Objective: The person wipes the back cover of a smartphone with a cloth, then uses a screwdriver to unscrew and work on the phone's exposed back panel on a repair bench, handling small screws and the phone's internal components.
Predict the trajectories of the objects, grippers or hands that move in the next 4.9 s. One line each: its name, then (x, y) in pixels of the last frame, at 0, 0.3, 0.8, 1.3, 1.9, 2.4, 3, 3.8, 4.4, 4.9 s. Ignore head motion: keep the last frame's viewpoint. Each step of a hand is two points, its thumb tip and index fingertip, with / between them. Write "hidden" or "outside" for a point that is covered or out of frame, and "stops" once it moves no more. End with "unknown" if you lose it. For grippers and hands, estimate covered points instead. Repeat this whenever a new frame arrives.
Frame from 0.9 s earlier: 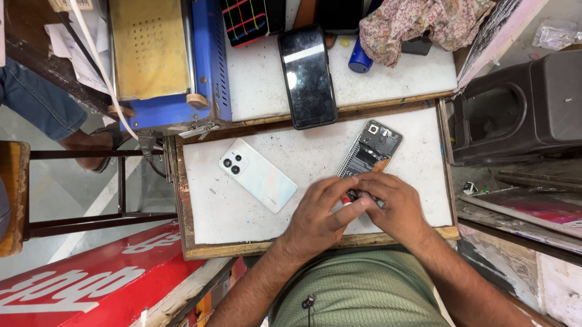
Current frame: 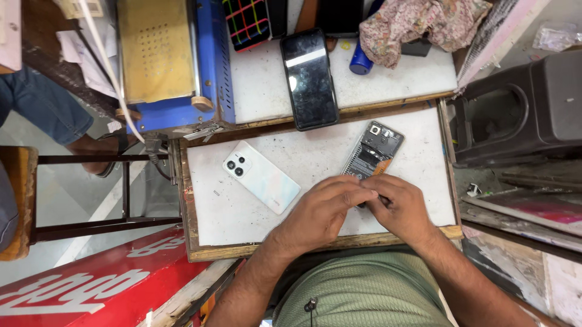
red precision screwdriver: hidden hidden hidden hidden hidden (319, 176) (304, 162) (244, 169) (280, 185) (301, 191)
left hand: (352, 202)/(373, 186) (350, 203)/(371, 187) (347, 202)/(364, 189) (351, 203)/(367, 189) (348, 200)/(370, 190) (331, 178)/(321, 160) (315, 165)/(292, 139) (254, 169)/(245, 151) (289, 187)/(289, 177) (317, 199)/(281, 169)
right hand: (367, 195)/(364, 185) (369, 195)/(366, 184) (368, 197)/(363, 185) (366, 197)/(363, 185) (365, 197)/(362, 186) (366, 196)/(359, 186) (364, 193)/(358, 183) (368, 192)/(365, 183) (348, 203)/(345, 194) (336, 202)/(334, 194)

